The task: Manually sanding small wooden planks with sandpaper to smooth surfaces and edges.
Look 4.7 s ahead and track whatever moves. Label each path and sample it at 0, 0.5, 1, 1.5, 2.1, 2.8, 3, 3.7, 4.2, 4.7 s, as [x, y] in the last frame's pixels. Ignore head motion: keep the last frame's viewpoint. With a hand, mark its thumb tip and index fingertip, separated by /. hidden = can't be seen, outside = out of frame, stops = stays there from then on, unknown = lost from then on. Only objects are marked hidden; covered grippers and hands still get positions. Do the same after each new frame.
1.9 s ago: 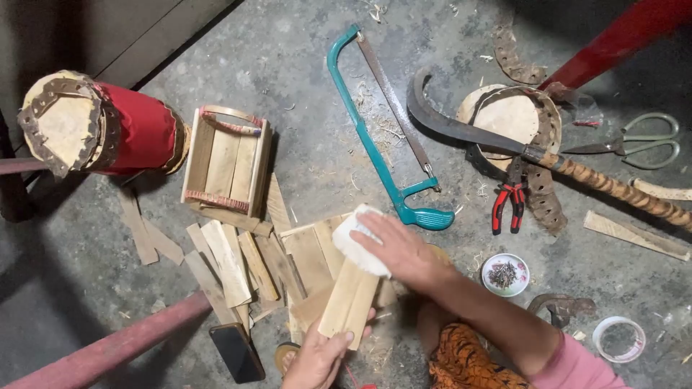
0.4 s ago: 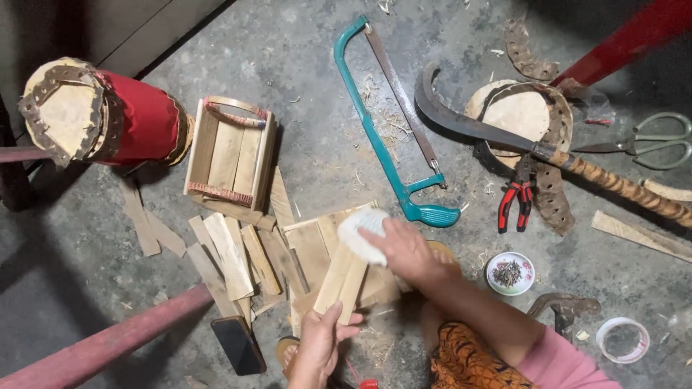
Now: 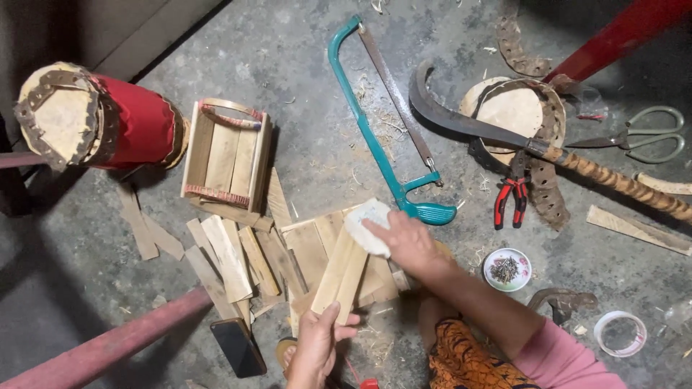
white-backed sandpaper piece: [370, 227] [367, 236] [404, 196] [397, 207] [367, 259] [332, 299] [342, 265] [341, 273] [339, 275] [339, 263]
narrow tan wooden plank: [345, 268] [340, 271] [347, 260] [350, 257] [380, 257] [349, 251] [340, 266] [337, 255] [344, 254] [338, 258]
left hand: [335, 305]/[339, 297] [333, 305]/[339, 297] [328, 306]/[330, 279] [332, 304]/[295, 273] [325, 289]/[320, 273] [332, 298]/[330, 283] [329, 306]/[326, 288] [329, 311]/[330, 297] [334, 310]/[338, 304] [330, 312]/[326, 288]
right hand: [387, 242]/[362, 224] [381, 251]/[367, 235] [425, 223]/[403, 191] [416, 230]/[398, 204] [377, 266]/[365, 257] [356, 298]/[325, 293] [354, 268]/[336, 249] [347, 281]/[337, 256] [352, 284]/[334, 276] [346, 266]/[333, 249]

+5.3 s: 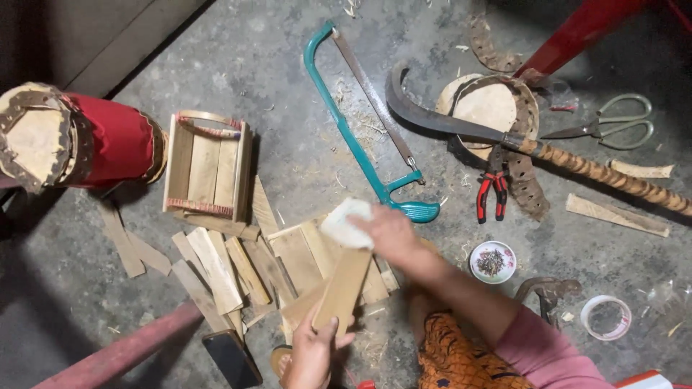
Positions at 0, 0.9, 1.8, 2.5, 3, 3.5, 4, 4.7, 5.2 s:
white-backed sandpaper piece: [349, 225] [333, 307] [334, 292] [313, 295] [323, 305] [327, 285] [337, 248] [334, 293] [339, 306]
narrow tan wooden plank: [346, 283] [331, 260] [340, 286] [334, 280] [318, 272] [312, 275] [335, 283] [334, 271] [333, 268]
left hand: [335, 320]/[331, 299] [318, 313]/[329, 291] [328, 325]/[326, 301] [334, 326]/[335, 307] [318, 314]/[314, 295] [310, 311]/[320, 297] [325, 315]/[326, 299] [320, 310]/[322, 295] [312, 307]/[316, 296]
right hand: [364, 231]/[352, 215] [342, 307]/[322, 301] [357, 279]/[342, 278] [328, 300]/[310, 291] [340, 311]/[320, 298] [330, 298]/[324, 280] [362, 258]/[335, 244] [348, 301]/[330, 288] [349, 307]/[326, 298]

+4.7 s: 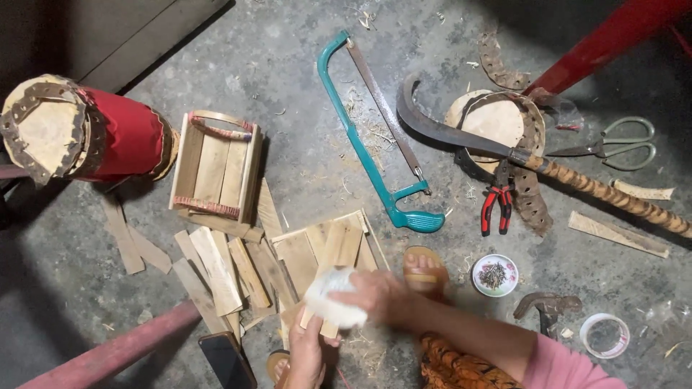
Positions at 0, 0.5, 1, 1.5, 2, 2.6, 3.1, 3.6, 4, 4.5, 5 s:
white-backed sandpaper piece: [334, 298] [338, 312] [360, 246] [332, 265] [370, 221] [371, 224] [337, 299] [352, 256] [351, 278] [332, 307] [337, 302]
narrow tan wooden plank: [333, 276] [333, 273] [333, 280] [345, 284] [339, 273] [341, 274] [350, 267] [343, 288] [344, 280] [340, 271] [339, 272]
left hand: [319, 315]/[321, 299] [310, 311]/[315, 300] [317, 313]/[318, 300] [328, 321]/[326, 304] [322, 319]/[316, 297] [322, 319]/[290, 285] [324, 314]/[323, 298] [323, 319]/[321, 301] [321, 319]/[317, 301] [321, 316]/[326, 304] [321, 317]/[325, 301]
right hand: [347, 306]/[330, 293] [349, 312]/[327, 303] [375, 253]/[354, 237] [360, 276]/[325, 267] [406, 253]/[373, 212] [399, 250]/[375, 224] [340, 312]/[331, 285] [353, 250]/[358, 241] [352, 271]/[371, 268] [351, 302]/[335, 286] [359, 294]/[340, 281]

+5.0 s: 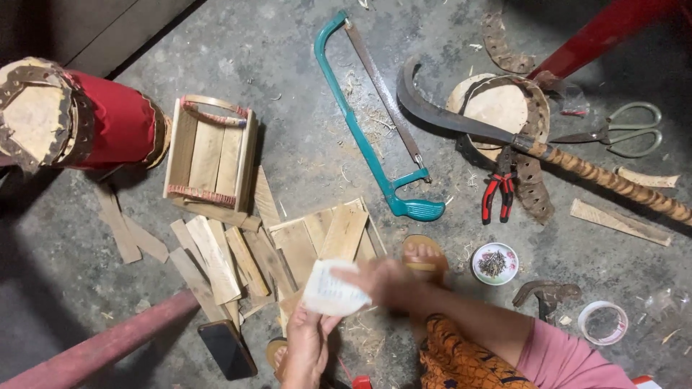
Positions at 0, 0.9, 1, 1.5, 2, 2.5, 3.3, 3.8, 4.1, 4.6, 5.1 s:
white-backed sandpaper piece: [334, 287] [393, 223] [396, 230] [391, 239] [397, 220] [427, 210] outside [325, 207] [324, 247] [371, 206] [267, 324]
narrow tan wooden plank: [337, 257] [325, 251] [325, 240] [319, 239] stops
wider pale wooden plank: [330, 292] [330, 292] [330, 292] [331, 289] hidden outside [225, 348] [230, 348] [201, 336] [229, 369] [245, 348]
left hand: [318, 302]/[322, 286] [304, 292]/[305, 282] [299, 286]/[288, 270] [320, 307]/[278, 285] [243, 338]/[246, 313] outside outside [295, 291]/[295, 259] [302, 294]/[306, 265] [311, 296]/[324, 278] [296, 262]/[306, 258]
right hand: [357, 280]/[337, 267] [403, 242]/[400, 212] [408, 253]/[402, 223] [397, 255]/[397, 233] [412, 241]/[404, 219] [435, 231]/[430, 217] outside [378, 247]/[348, 213] [348, 260]/[319, 233] [372, 228]/[353, 208] [291, 336]/[261, 322]

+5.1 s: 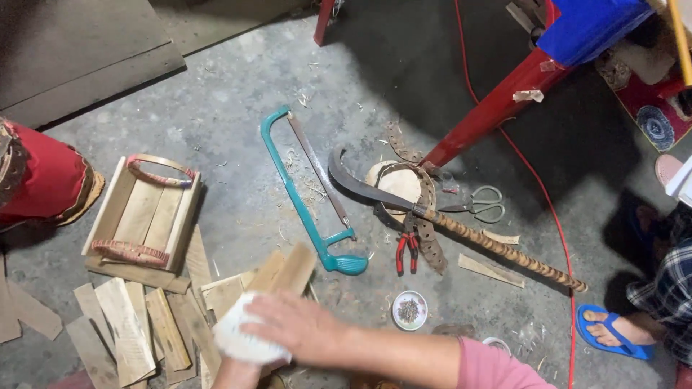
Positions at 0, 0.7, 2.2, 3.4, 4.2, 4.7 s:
white-backed sandpaper piece: [249, 330] [299, 280] [278, 309] [291, 314] [280, 342] [267, 356]
wider pale wooden plank: [279, 297] [279, 316] [278, 314] [287, 321] [274, 307] [296, 303]
left hand: [238, 307]/[252, 298] [264, 340]/[280, 334] [258, 339]/[269, 324] [276, 380]/[285, 318] [286, 360]/[293, 328] [281, 366]/[290, 332]
right hand: [272, 340]/[245, 325] [300, 285]/[285, 281] [299, 313]/[280, 305] [316, 330]/[288, 304] [297, 360]/[271, 340] [293, 385]/[257, 366]

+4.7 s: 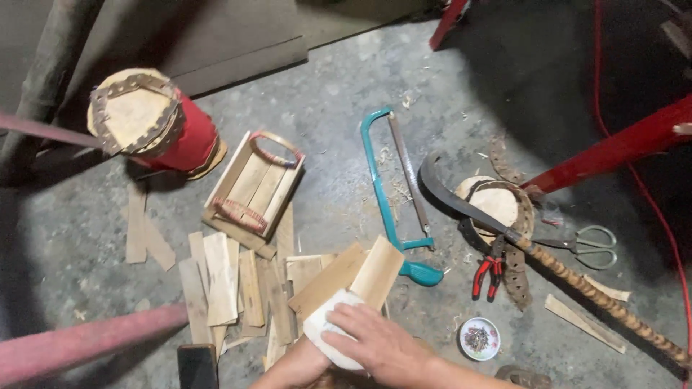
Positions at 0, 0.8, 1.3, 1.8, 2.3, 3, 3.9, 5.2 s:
white-backed sandpaper piece: [336, 328] [385, 258] [386, 265] [375, 285] [373, 271] [334, 318] [340, 321] [361, 295]
wider pale wooden plank: [368, 290] [363, 317] [328, 302] [349, 325] [342, 316] [359, 300] [360, 301] [355, 309]
left hand: [344, 342]/[356, 314] [355, 357]/[362, 329] [306, 308]/[315, 301] [303, 343]/[321, 325] [315, 342]/[317, 315] [332, 348]/[343, 324] [336, 343]/[345, 331] [336, 350]/[345, 319]
right hand: [353, 363]/[327, 334] [385, 286]/[382, 261] [385, 284]/[381, 258] [393, 306]/[367, 275] [396, 289]/[386, 251] [363, 351]/[340, 304] [363, 331]/[342, 300] [382, 322]/[362, 279]

